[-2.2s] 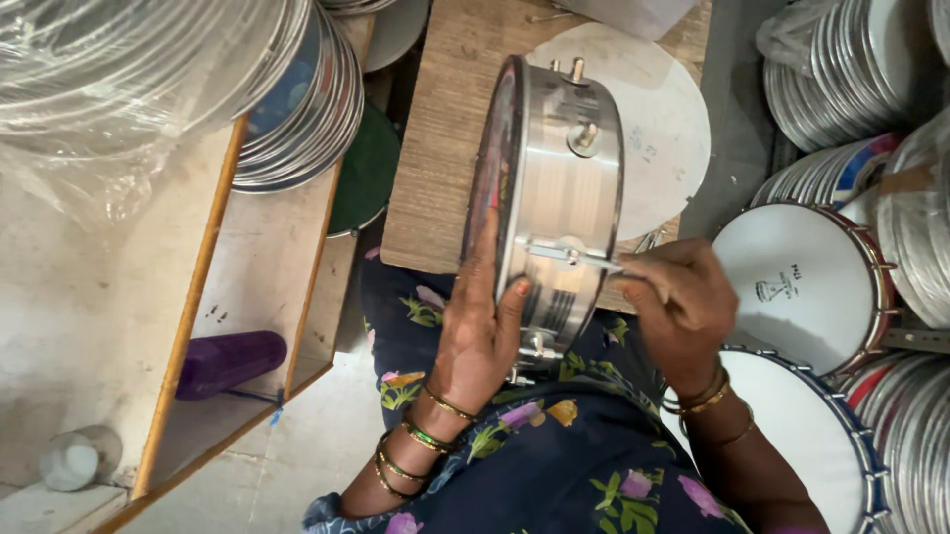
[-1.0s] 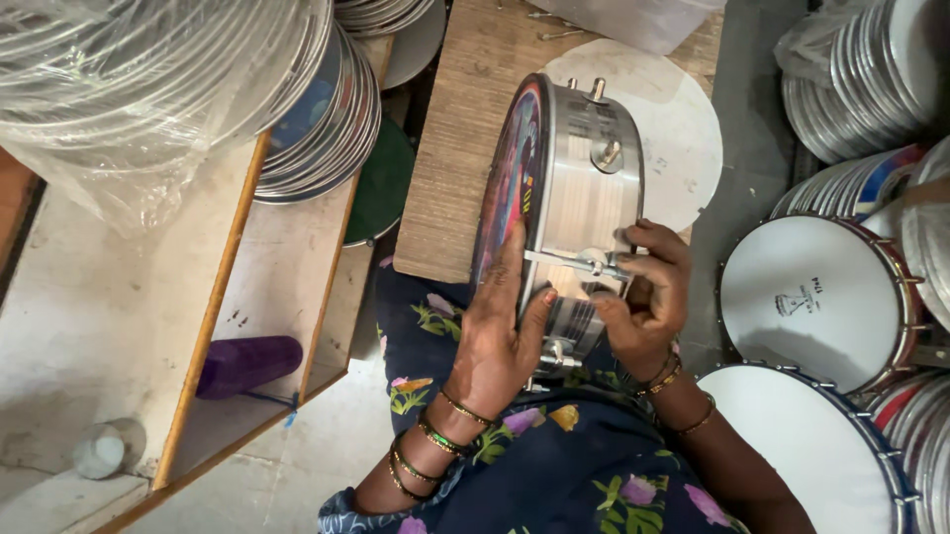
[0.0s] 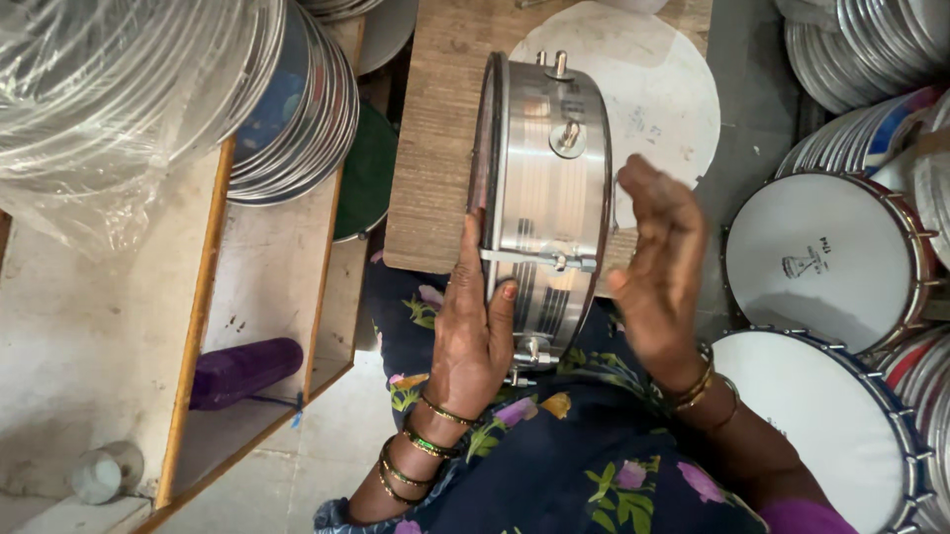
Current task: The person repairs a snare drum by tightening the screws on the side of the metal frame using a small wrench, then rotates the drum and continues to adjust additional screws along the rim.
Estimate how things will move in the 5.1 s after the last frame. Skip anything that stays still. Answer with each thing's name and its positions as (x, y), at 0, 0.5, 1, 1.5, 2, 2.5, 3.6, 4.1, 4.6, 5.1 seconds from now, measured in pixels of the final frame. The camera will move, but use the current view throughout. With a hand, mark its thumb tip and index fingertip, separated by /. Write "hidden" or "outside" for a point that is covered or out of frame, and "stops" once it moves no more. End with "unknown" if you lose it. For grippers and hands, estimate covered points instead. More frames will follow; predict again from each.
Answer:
right hand: (604, 265)/(655, 174) (593, 259)/(605, 220) (586, 266)/(580, 246) (593, 299)/(582, 248) (599, 324)/(579, 259) (624, 319)/(596, 255) (570, 276)/(577, 256) (560, 268)/(573, 251) (571, 276)/(580, 253) (569, 271)/(574, 248)

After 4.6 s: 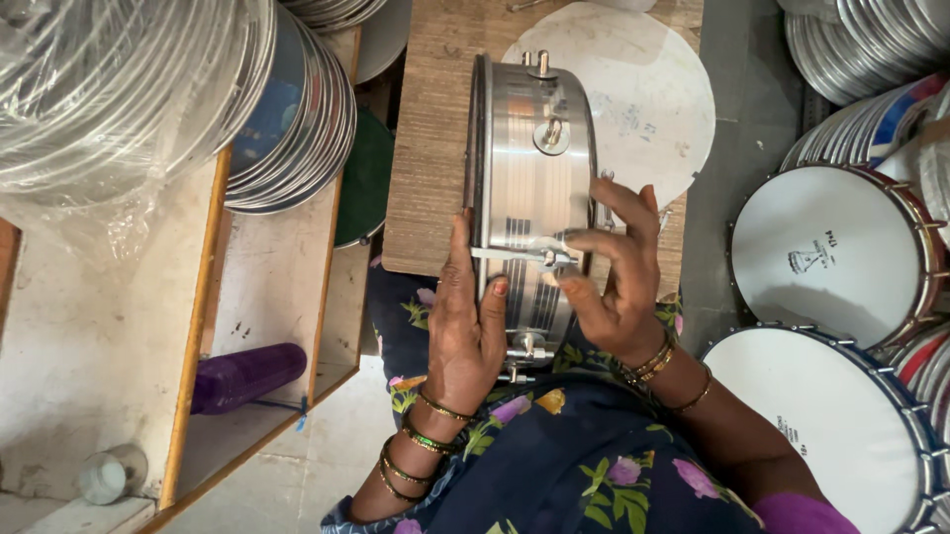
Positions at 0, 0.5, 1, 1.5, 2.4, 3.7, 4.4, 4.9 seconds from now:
metal tension hook rod: (524, 255) (525, 254) (521, 252) (520, 254) (514, 256) (540, 201) (528, 194) (532, 240)
left hand: (500, 280)/(454, 218) (501, 279)/(454, 219) (498, 278)/(452, 218) (499, 280)/(449, 219) (503, 284)/(446, 216) (521, 235)/(466, 168) (511, 233)/(453, 170) (519, 270)/(466, 207)
right hand: (562, 270)/(572, 247) (561, 265)/(566, 242) (558, 253)/(563, 247) (546, 268)/(562, 250) (549, 264)/(557, 253) (550, 320)/(565, 308) (547, 310)/(560, 303) (567, 246)/(577, 227)

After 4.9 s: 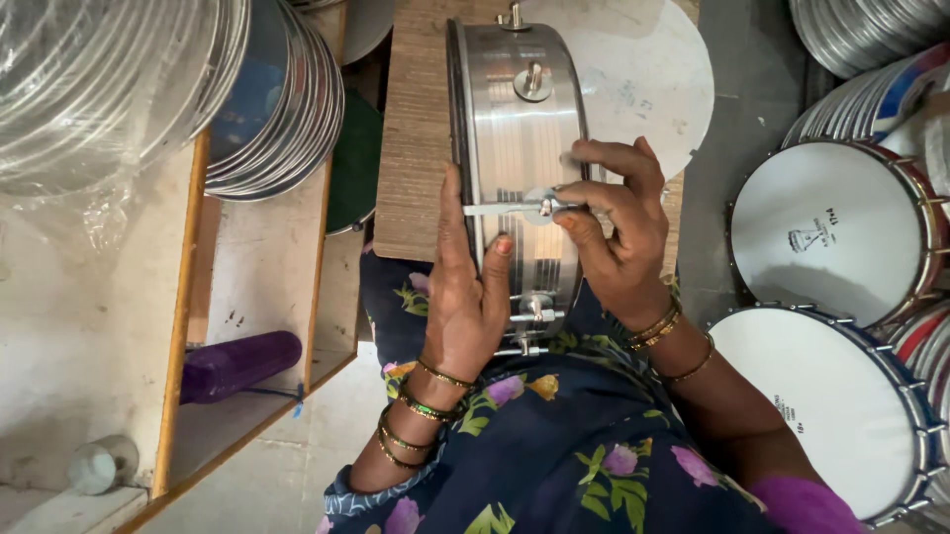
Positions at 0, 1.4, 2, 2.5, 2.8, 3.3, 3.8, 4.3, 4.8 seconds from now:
steel drum with colorful head: (520, 181) (509, 186) (503, 195) (504, 190) (503, 193) (526, 200) (548, 156) (544, 153) (554, 159)
metal tension hook rod: (518, 208) (507, 219) (499, 246) (495, 245) (494, 250) (507, 294) (521, 278) (519, 285) (535, 290)
left hand: (504, 238)/(447, 175) (477, 107)/(453, 88) (460, 132)/(432, 99) (461, 130)/(427, 95) (457, 140)/(437, 104) (469, 175)/(454, 139) (488, 167)/(473, 121) (480, 176)/(457, 131) (496, 186)/(472, 141)
right hand: (555, 211)/(564, 192) (527, 231)/(531, 218) (512, 255)/(523, 240) (514, 255)/(521, 244) (516, 271)/(528, 246) (670, 232)/(664, 227) (664, 244)/(670, 235) (655, 235)/(663, 223) (643, 221)/(650, 216)

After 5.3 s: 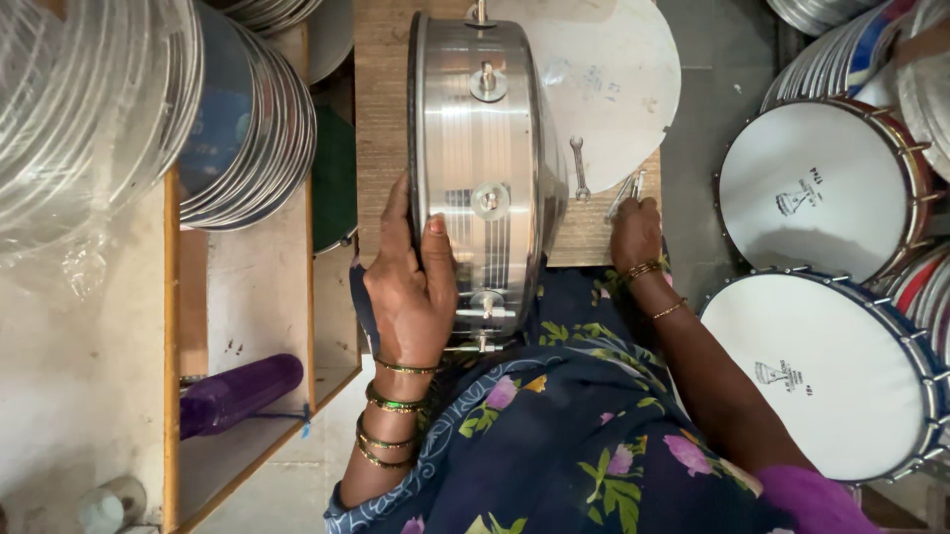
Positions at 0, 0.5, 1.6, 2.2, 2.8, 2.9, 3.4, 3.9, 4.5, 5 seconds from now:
steel drum with colorful head: (484, 178) (481, 183) (461, 190) (448, 192) (457, 189) (459, 190) (455, 184) (466, 184) stops
metal tension hook rod: (482, 313) (482, 319) (473, 328) (475, 330) (495, 332) (497, 333) (485, 335) stops
metal tension hook rod: hidden (620, 196) (593, 211) (506, 224) (519, 224) (526, 223) (560, 222) (518, 222) (497, 234) (486, 225)
left hand: (432, 219)/(403, 174) (434, 229)/(403, 186) (438, 239)/(402, 193) (448, 241)/(406, 192) (478, 245)/(433, 194) (480, 248)/(436, 195) (466, 248)/(423, 196) (473, 249)/(419, 196) (465, 249)/(442, 208) (457, 234)/(427, 222)
right hand: (621, 215)/(624, 211) (618, 218)/(622, 213) (623, 203)/(642, 195) (507, 240)/(530, 208) (523, 219)/(535, 191) (530, 217)/(546, 191) (600, 218)/(606, 207) (565, 218)/(558, 213) (552, 216)/(562, 204) (536, 235)/(546, 213)

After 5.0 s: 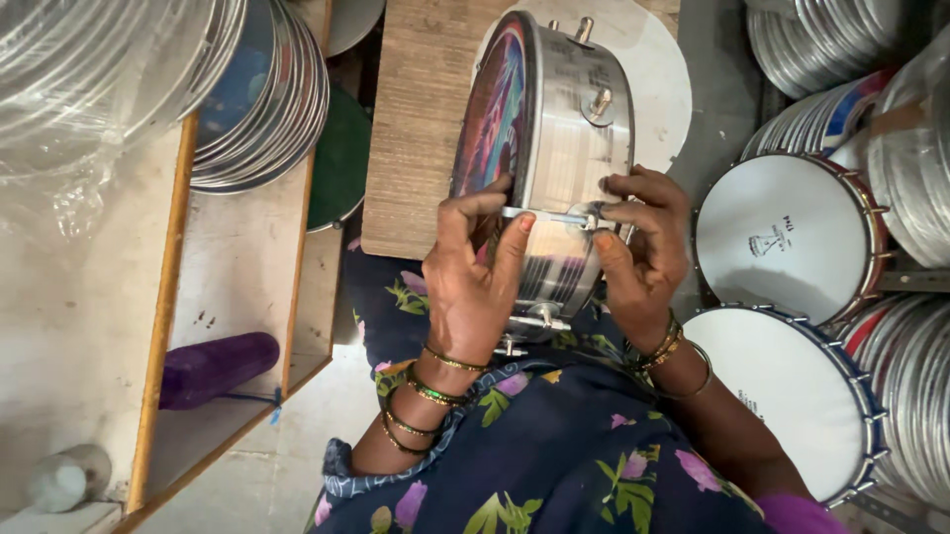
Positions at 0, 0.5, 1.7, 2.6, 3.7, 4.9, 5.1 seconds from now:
steel drum with colorful head: (543, 175) (555, 172) (553, 158) (543, 170) stops
metal tension hook rod: (552, 217) (553, 211) (545, 214) (537, 214) (536, 215) (527, 212) (525, 213)
left hand: (525, 221)/(494, 205) (534, 232)/(495, 187) (526, 228)/(493, 192) (513, 230)/(477, 192) (515, 230)/(478, 197) (504, 225)/(466, 187) (504, 228)/(466, 188)
right hand: (597, 233)/(611, 214) (588, 232)/(599, 218) (589, 233)/(603, 218) (578, 230)/(585, 210) (571, 232)/(583, 212) (559, 224)/(568, 206) (558, 227)/(566, 209)

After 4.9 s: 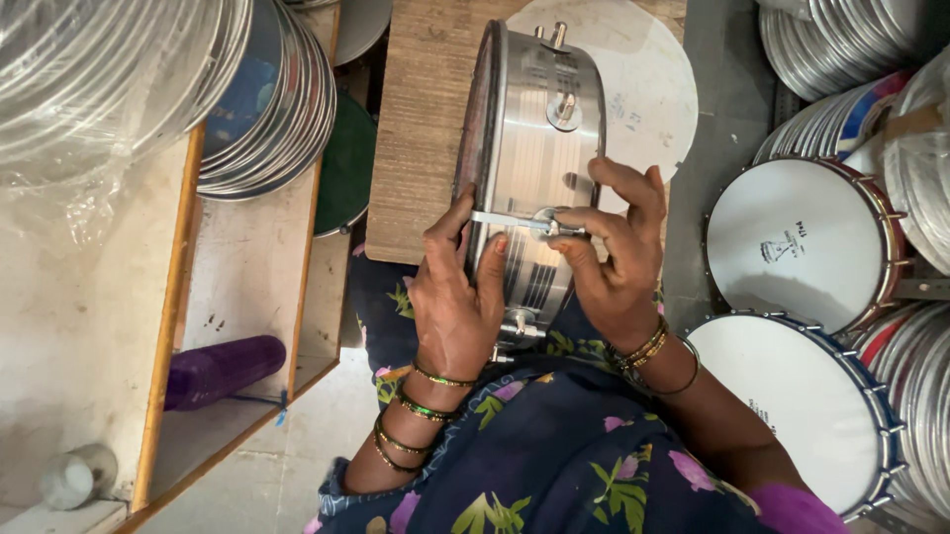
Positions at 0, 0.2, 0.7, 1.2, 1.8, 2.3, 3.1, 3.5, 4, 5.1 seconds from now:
steel drum with colorful head: (530, 181) (531, 180) (535, 185) (537, 177) (526, 180) (529, 184) (541, 188) (539, 187) (546, 186) (553, 192)
metal tension hook rod: (521, 331) (522, 330) (521, 323) (509, 324) (508, 328) (502, 344) stops
metal tension hook rod: (522, 223) (521, 224) (508, 215) (527, 227) (518, 232) (488, 269) (503, 275) (501, 278) (509, 274) (517, 281)
left hand: (499, 236)/(461, 199) (499, 239)/(461, 200) (500, 202)/(444, 153) (515, 144)/(484, 90) (491, 149)/(479, 105) (465, 181)/(439, 130) (482, 186)/(462, 139) (482, 189)/(459, 142) (490, 185)/(468, 137) (499, 195)/(480, 144)
right hand: (555, 234)/(564, 216) (553, 237)/(562, 219) (541, 233)/(550, 211) (539, 238)/(548, 220) (562, 244)/(570, 216) (665, 241)/(666, 234) (619, 239)/(635, 238) (611, 244)/(633, 239) (621, 254)/(623, 253) (624, 220)/(630, 216)

